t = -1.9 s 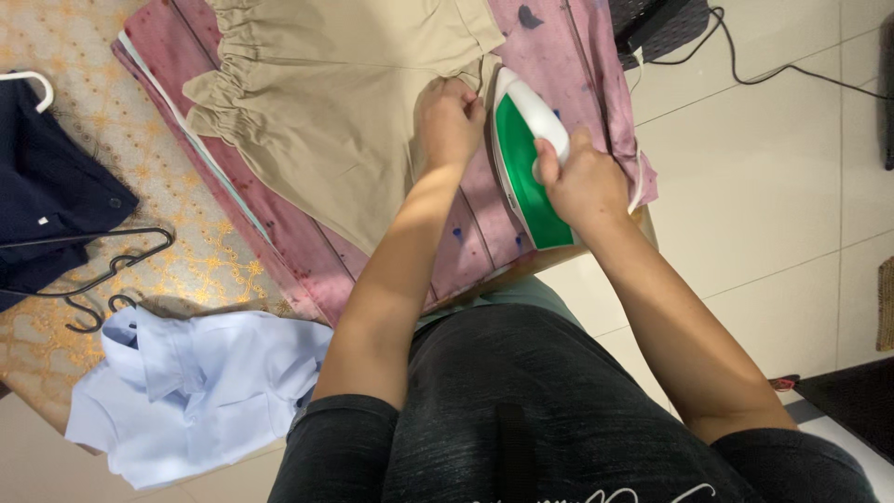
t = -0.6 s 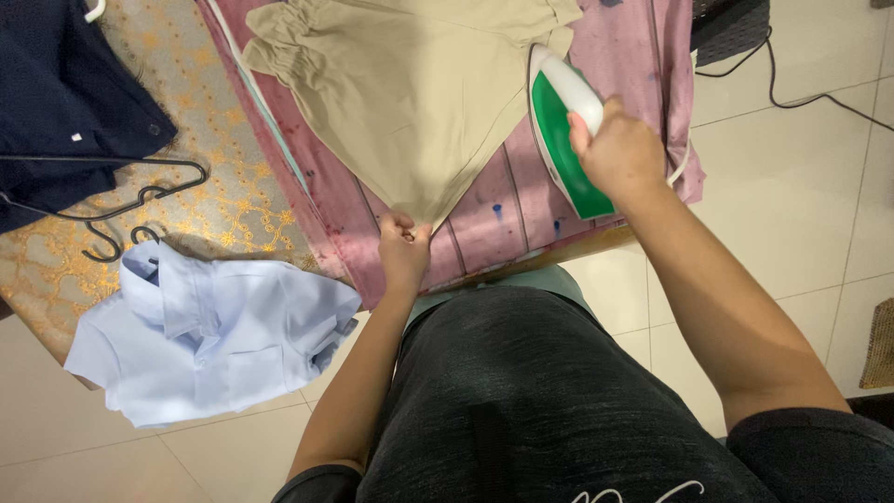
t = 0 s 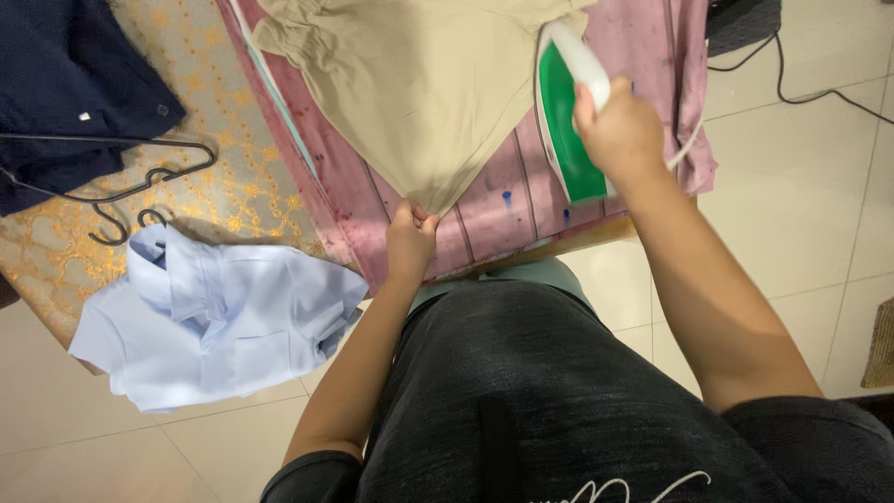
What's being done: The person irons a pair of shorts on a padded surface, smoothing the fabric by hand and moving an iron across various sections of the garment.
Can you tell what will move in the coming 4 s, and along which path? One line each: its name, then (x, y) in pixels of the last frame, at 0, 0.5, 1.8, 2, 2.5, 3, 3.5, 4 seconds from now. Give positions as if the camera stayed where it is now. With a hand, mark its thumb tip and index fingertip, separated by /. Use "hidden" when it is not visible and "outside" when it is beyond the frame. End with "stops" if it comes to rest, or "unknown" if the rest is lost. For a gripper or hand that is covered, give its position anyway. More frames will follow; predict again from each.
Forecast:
green and white iron: (574, 112) (569, 148) (534, 146) (529, 148) (486, 112) (460, 84) (429, 86) (410, 102)
beige shorts: (416, 78) (424, 88) (459, 64) (454, 67) (437, 49) (435, 17) (425, 18) (419, 33)
left hand: (436, 219)/(422, 221) (441, 218)/(426, 218) outside (348, 3)/outside (335, 61)/(324, 70) (336, 69)/(331, 69) (323, 64)/(323, 63) (308, 67)/(304, 67)
right hand: (578, 97)/(610, 102) (574, 140)/(609, 134) (538, 153)/(573, 141) (528, 154)/(561, 138) (475, 110)/(510, 88) (448, 71)/(482, 48) (414, 59)/(452, 50) (396, 69)/(438, 66)

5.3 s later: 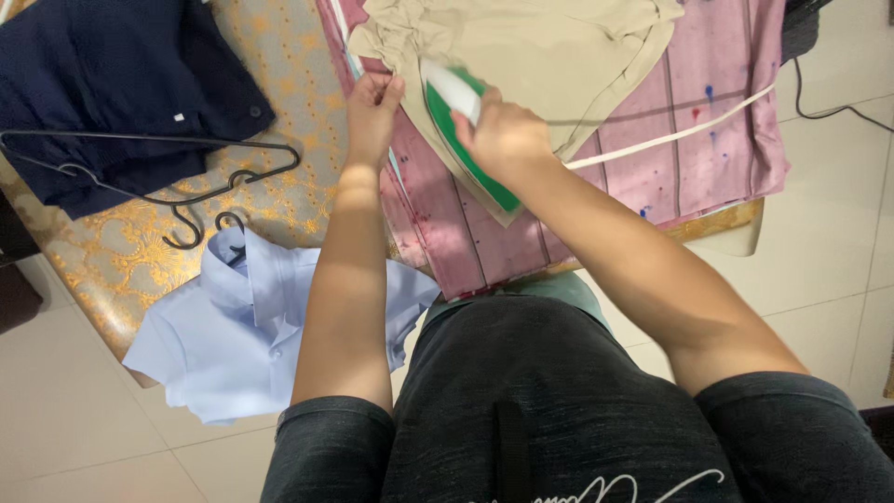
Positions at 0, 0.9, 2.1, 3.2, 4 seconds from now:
green and white iron: (468, 129) (607, 80) (569, 53) (563, 18) (551, 13)
beige shorts: (514, 70) (567, 20) (567, 20) outside outside
left hand: (401, 78)/(398, 84) (537, 141)/(499, 107) (540, 136)/(502, 104) outside (517, 88)/(476, 49)
right hand: (456, 110)/(495, 101) (604, 68)/(645, 48) (555, 33)/(590, 17) (559, 7)/outside (544, 2)/outside

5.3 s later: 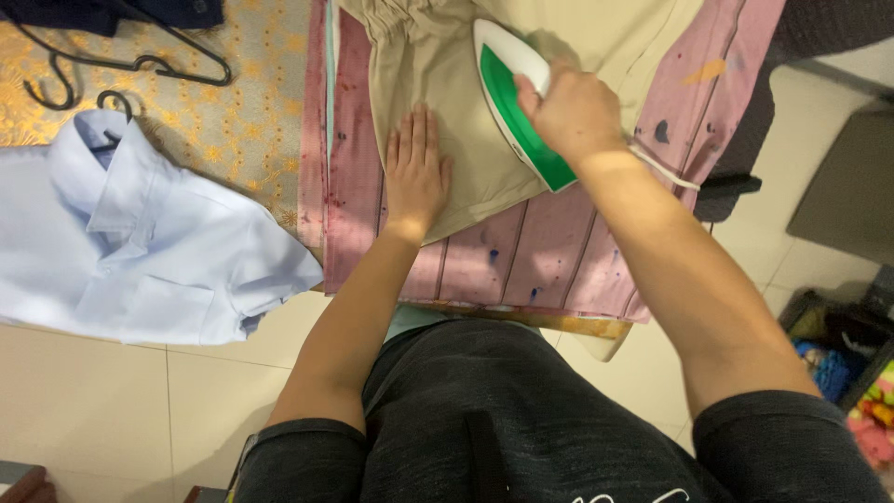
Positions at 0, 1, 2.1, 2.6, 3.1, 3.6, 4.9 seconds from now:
green and white iron: (521, 103) (458, 80) (385, 61) (352, 88) (349, 69) (365, 69) (473, 111)
beige shorts: (510, 77) (465, 59) (436, 60) (434, 56) (443, 54) stops
left hand: (449, 155)/(426, 109) (344, 42)/(341, 43) (317, 25)/(320, 28) (317, 24)/(317, 24) (308, 11)/(313, 30) (307, 0)/(309, 20) (328, 27)/(321, 43)
right hand: (521, 80)/(557, 82) (457, 52)/(490, 48) (399, 16)/(417, 56) (353, 67)/(384, 95) (350, 37)/(380, 69) (352, 32)/(393, 50) (445, 168)/(465, 132)

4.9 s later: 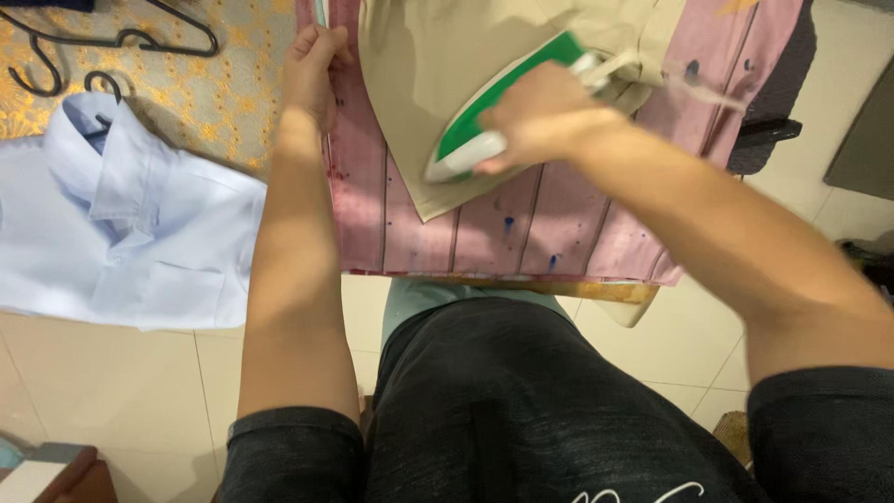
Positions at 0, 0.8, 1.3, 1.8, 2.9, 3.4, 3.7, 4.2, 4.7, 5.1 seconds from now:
green and white iron: (510, 112) (488, 131) (436, 138) (413, 110) (416, 30) (408, 38) (418, 37) (411, 43) (399, 38) (401, 42)
beige shorts: (489, 63) (473, 81) (427, 39) stops
left hand: (344, 31)/(338, 49) (421, 237)/(412, 237) (404, 237)/(400, 240) (309, 163)/(291, 102) (298, 14)/(309, 12) (295, 16)/(318, 20) (293, 15)/(313, 16) stops
right hand: (483, 178)/(501, 134) (470, 188)/(493, 146) (416, 198)/(456, 156) (376, 140)/(431, 131) (375, 23)/(423, 36) (365, 38)/(414, 45) (376, 34)/(424, 42) (369, 54)/(417, 53) (358, 51)/(407, 52) (354, 48)/(404, 51)

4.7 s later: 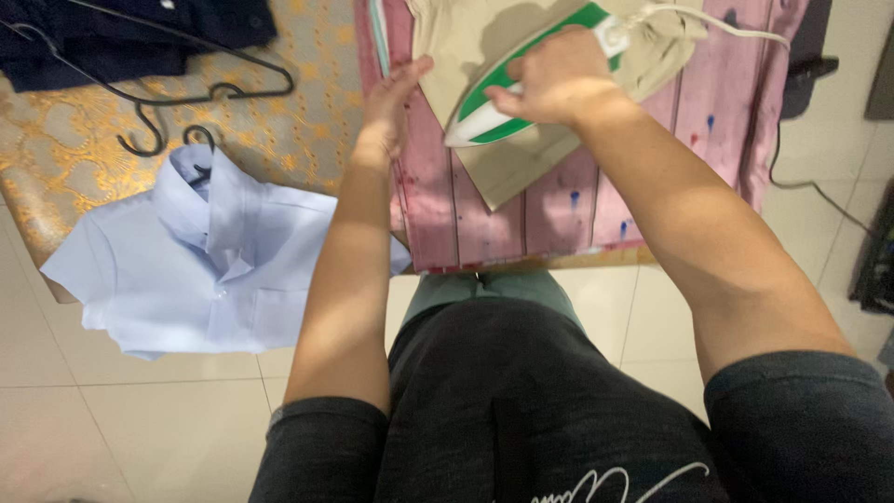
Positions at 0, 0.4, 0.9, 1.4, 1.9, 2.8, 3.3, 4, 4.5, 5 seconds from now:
green and white iron: (531, 81) (534, 85) (533, 85) (536, 97) (636, 134) (627, 132) (630, 133) (586, 173) (583, 157) (575, 209)
beige shorts: (524, 67) (524, 67) (524, 67) (524, 67) (524, 67) (524, 67) (524, 67) (521, 101) (517, 115) (482, 97)
left hand: (419, 71)/(428, 67) (418, 74)/(430, 71) (421, 73)/(431, 70) (416, 79)/(427, 78) (547, 176)/(541, 162) (570, 187)/(569, 175) (558, 185)/(551, 183) (497, 234)/(497, 221) (494, 219)/(473, 211) (464, 201)/(449, 202)
right hand: (494, 98)/(534, 92) (492, 96)/(530, 91) (498, 98)/(537, 96) (511, 70)/(560, 79) (640, 123)/(678, 114) (621, 123)/(664, 110) (620, 126)/(659, 117) (580, 173)/(615, 172) (586, 136)/(616, 147) (595, 189)/(603, 212)

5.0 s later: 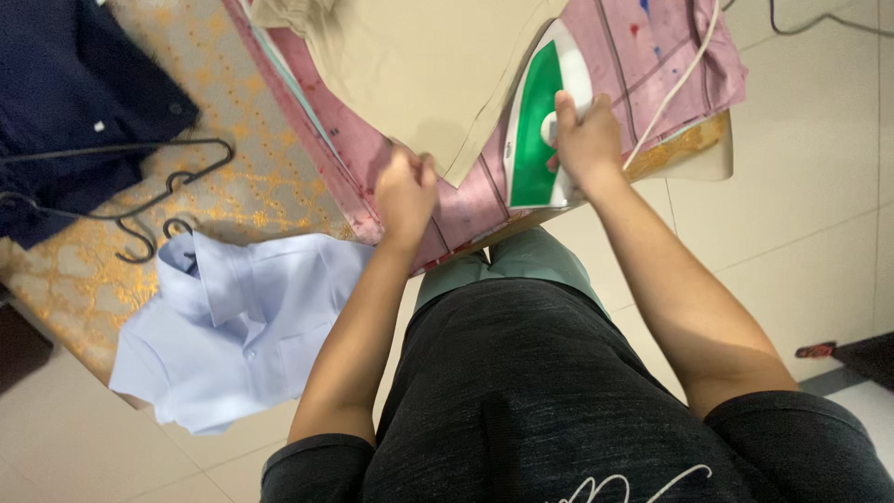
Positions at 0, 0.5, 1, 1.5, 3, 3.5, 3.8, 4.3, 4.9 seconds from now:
green and white iron: (545, 123) (530, 105) (530, 82) (508, 86) (480, 107) (464, 121) (458, 109) (457, 120) (443, 141)
left hand: (434, 164)/(421, 172) (401, 154)/(380, 116) (397, 151)/(376, 115) (392, 150)/(372, 112) (382, 162)/(370, 108) (363, 148)/(345, 102) (344, 126)/(335, 84) (342, 124)/(334, 82) (336, 120)/(328, 79)
right hand: (556, 93)/(577, 112) (543, 69)/(559, 96) (549, 42)/(558, 68) (527, 41)/(536, 69) (491, 69)/(519, 90) (472, 93)/(501, 114) (466, 77)/(497, 98) (457, 90)/(495, 103) (444, 117)/(481, 126)

